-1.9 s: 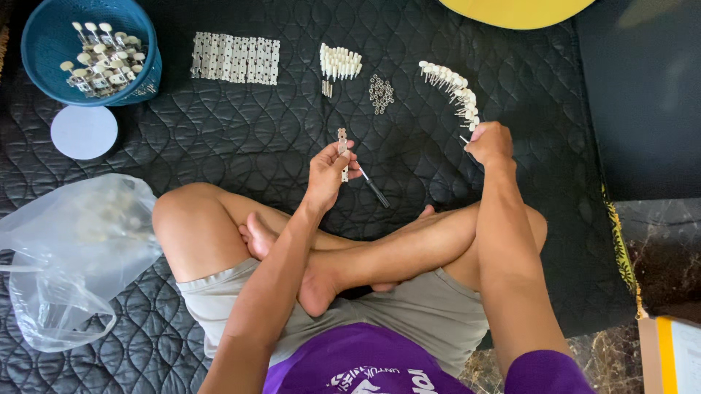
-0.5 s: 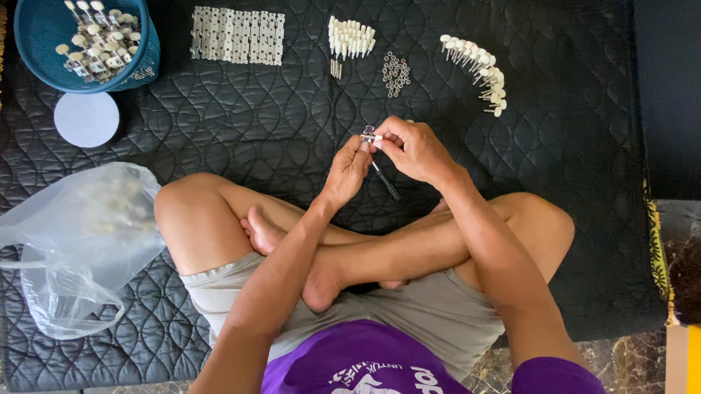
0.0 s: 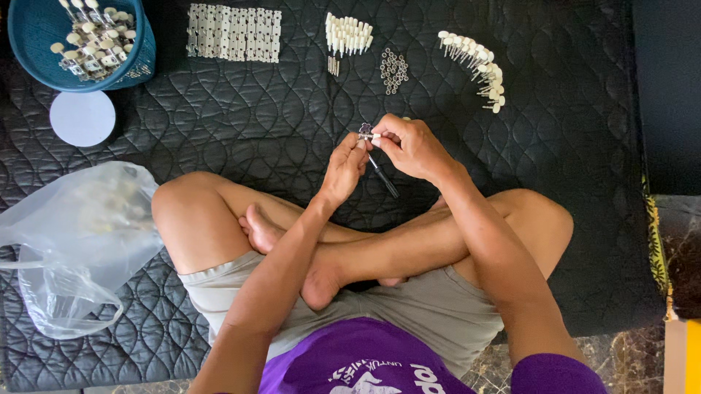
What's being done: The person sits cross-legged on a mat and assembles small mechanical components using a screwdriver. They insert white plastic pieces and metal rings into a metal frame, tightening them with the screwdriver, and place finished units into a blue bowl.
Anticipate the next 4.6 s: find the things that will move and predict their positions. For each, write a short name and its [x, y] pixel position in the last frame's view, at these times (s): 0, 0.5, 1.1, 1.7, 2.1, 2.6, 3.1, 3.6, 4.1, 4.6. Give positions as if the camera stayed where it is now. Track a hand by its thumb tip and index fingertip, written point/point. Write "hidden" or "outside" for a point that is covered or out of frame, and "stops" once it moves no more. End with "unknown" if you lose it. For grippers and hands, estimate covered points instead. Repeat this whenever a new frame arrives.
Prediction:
perforated metal tuner plate: [364, 140] [355, 143] [355, 139] [352, 138] [353, 137] [353, 141] [354, 141] [354, 140] [354, 139] [332, 127]
tuning key with white knob and metal shaft: [371, 136] [361, 143] [361, 139] [362, 139] [361, 139] [361, 139] [363, 139] [363, 138] [362, 142] [341, 127]
left hand: [361, 142]/[371, 150] [351, 137]/[361, 160] [354, 137]/[363, 162] [352, 135]/[362, 159] [351, 134]/[361, 157] [341, 131]/[361, 155] [339, 130]/[362, 155] [345, 128]/[362, 154] [352, 139]/[359, 160] [333, 130]/[344, 146]
right hand: [377, 142]/[375, 136] [368, 147]/[367, 147] [367, 138]/[366, 150] [370, 141]/[366, 136] [368, 141]/[366, 133] [365, 150]/[362, 134] [365, 147]/[363, 138] [366, 146]/[363, 138] [365, 150]/[363, 139] [374, 122]/[372, 114]

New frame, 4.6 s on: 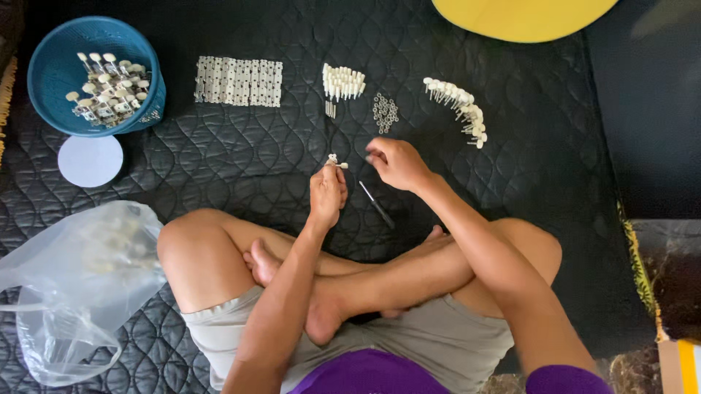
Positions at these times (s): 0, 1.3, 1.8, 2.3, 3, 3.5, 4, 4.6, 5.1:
perforated metal tuner plate: [332, 165] [329, 161] [364, 178] [366, 179] [364, 179] [355, 179] [363, 182] [357, 172] [357, 171]
tuning key with white knob and metal shaft: [341, 165] [337, 156] [371, 176] [373, 177] [371, 181] [363, 179] [370, 184] [364, 173] [363, 170]
white plastic tuner post: hidden [345, 134] [372, 169] [371, 170] [367, 172] hidden hidden hidden hidden
small metal gear ring: hidden hidden hidden hidden hidden hidden [397, 122] [386, 137] [361, 163]
left hand: [333, 168]/[343, 183] [327, 162]/[341, 164] [367, 179]/[374, 186] [367, 181]/[374, 183] [363, 184]/[365, 176] [356, 182]/[360, 176] [361, 185]/[363, 177] [355, 176]/[358, 165] [356, 176]/[359, 164]
right hand: [371, 159]/[368, 152] [349, 134]/[346, 129] [377, 169]/[371, 163] [368, 171]/[364, 166] [365, 174]/[361, 170] [397, 141]/[397, 136] [399, 123]/[400, 118] [385, 138]/[384, 134] [366, 166]/[365, 163]

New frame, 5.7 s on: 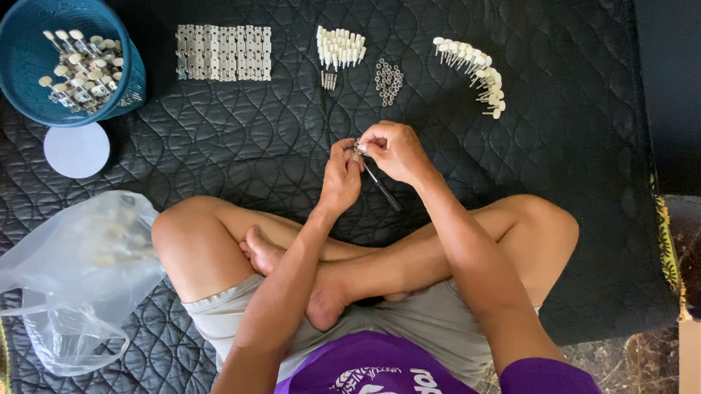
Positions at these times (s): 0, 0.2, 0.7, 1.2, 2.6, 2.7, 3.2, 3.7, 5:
black-handled screwdriver: [383, 189] [383, 189] [383, 189] [383, 189] [380, 147] stops
right hand: [364, 147]/[360, 143] [364, 147]/[360, 147] [364, 147]/[360, 146] [363, 145]/[358, 142] [385, 151]/[372, 144] [384, 152]/[370, 144] stops

